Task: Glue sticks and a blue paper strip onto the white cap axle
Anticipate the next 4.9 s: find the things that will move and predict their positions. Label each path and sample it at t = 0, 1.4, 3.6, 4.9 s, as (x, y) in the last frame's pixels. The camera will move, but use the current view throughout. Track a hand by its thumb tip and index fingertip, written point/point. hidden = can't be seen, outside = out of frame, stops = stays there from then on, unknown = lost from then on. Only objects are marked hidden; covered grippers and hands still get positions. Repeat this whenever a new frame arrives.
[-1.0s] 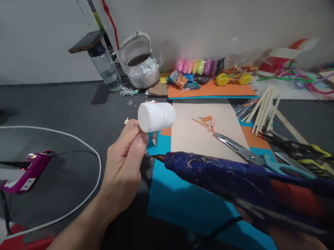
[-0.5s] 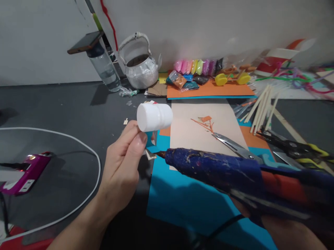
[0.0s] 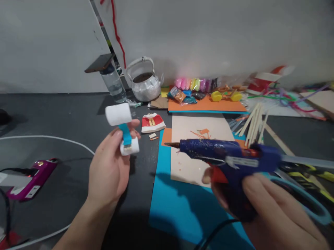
white cap axle assembly with blue strip: (124, 131) (118, 131) (172, 156) (176, 166)
left hand: (121, 128)/(133, 123) (111, 125)/(126, 121) (169, 168)/(171, 149) (181, 168)/(188, 161)

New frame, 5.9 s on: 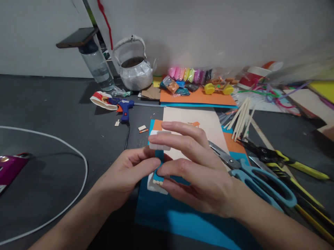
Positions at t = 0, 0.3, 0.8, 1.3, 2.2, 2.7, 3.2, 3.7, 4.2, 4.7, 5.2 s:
white cap axle assembly with blue strip: (159, 162) (158, 160) (157, 159) (155, 163) (181, 171) (189, 202) (180, 192) (179, 191) (176, 184) (173, 186) (172, 187)
left hand: (165, 159)/(166, 167) (161, 157)/(166, 168) (160, 154)/(167, 163) (162, 153)/(168, 165) (170, 159)/(172, 145) (181, 166)/(187, 162) (196, 181)/(193, 190) (196, 179)/(191, 189) (187, 175)/(186, 183) (188, 178)/(185, 187) (181, 185)/(189, 189)
right hand: (160, 186)/(159, 176) (161, 181)/(163, 176) (159, 182)/(161, 174) (180, 155)/(175, 124) (225, 181)/(207, 156) (198, 183)/(204, 189) (190, 176)/(194, 181) (194, 179)/(192, 180) (191, 176)/(189, 182) (187, 176)/(180, 176) (182, 175)/(180, 179)

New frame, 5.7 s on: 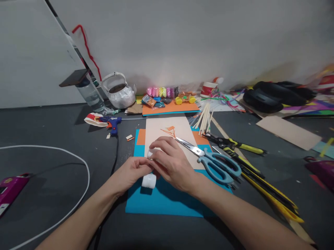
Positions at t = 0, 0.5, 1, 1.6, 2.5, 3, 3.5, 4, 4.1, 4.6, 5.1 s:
white cap axle assembly with blue strip: (150, 172) (154, 160) (182, 164) (182, 164) (170, 157) (170, 157) (166, 155) (166, 155) (168, 156) (171, 156) (171, 157)
left hand: (158, 167)/(163, 170) (159, 158)/(161, 158) (184, 164)/(186, 165) (147, 163)/(147, 147) (142, 144)/(142, 140) (141, 145)/(140, 140) (160, 161)/(158, 147) (161, 162)/(158, 150) (161, 164)/(158, 149) (146, 148)/(143, 150) (165, 171)/(164, 157)
right hand: (151, 160)/(151, 162) (184, 143)/(175, 144) (183, 183)/(184, 174) (182, 178)/(187, 169) (201, 167)/(197, 168) (174, 196)/(175, 197) (172, 177)/(171, 157) (167, 172)/(168, 155) (174, 164)/(174, 151) (197, 146)/(195, 149) (182, 153)/(176, 146)

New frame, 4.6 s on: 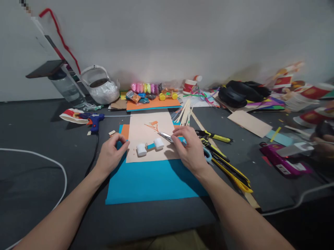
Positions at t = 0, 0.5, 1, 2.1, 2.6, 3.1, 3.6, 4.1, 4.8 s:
white cap axle assembly with blue strip: (150, 147) (151, 149) (156, 151) (147, 153) (140, 149) (141, 154) (137, 153) (136, 152) (139, 150)
left hand: (128, 141)/(125, 143) (146, 161)/(145, 149) (148, 164)/(149, 153) (142, 149)/(149, 149) (142, 148)/(147, 147) (143, 153)/(146, 160) (138, 147)/(143, 150) (134, 149)/(142, 146) (138, 146)/(146, 144)
right hand: (173, 136)/(172, 139) (162, 145)/(157, 139) (165, 143)/(162, 144) (146, 168)/(150, 158) (152, 160)/(148, 151) (151, 159)/(144, 152) (166, 145)/(160, 143) (212, 144)/(212, 145) (224, 170)/(229, 167)

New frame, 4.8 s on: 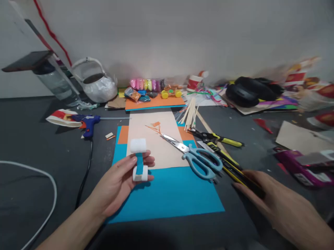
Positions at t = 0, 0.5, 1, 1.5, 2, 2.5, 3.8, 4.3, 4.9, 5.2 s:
white cap axle assembly with blue strip: (139, 160) (144, 166) (141, 165) (141, 162) (141, 162) (142, 163) (146, 168) stops
left hand: (139, 156)/(148, 152) (144, 161)/(152, 159) (141, 160)/(149, 158) (142, 160)/(149, 155) (142, 159)/(149, 154) (144, 161)/(149, 157) (148, 168)/(156, 165) (148, 167)/(154, 173) stops
right hand: (239, 183)/(243, 178) (169, 172)/(160, 165) (151, 173)/(145, 167) (149, 170)/(140, 164) (149, 170)/(141, 163) (148, 166)/(142, 163) (149, 165)/(150, 167) (151, 166)/(152, 169) (151, 170)/(149, 167) (151, 167)/(150, 168)

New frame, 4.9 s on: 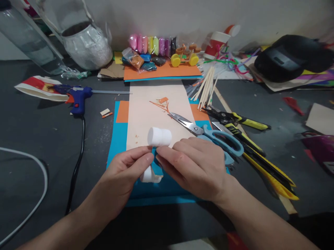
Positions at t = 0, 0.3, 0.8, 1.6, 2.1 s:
left hand: (158, 152)/(165, 157) (158, 153)/(165, 157) (158, 154)/(164, 161) (156, 152)/(160, 166) (152, 153)/(155, 169)
right hand: (161, 156)/(159, 152) (162, 153)/(159, 152) (164, 158)/(161, 158) (163, 162)/(156, 156) (166, 167)/(158, 160)

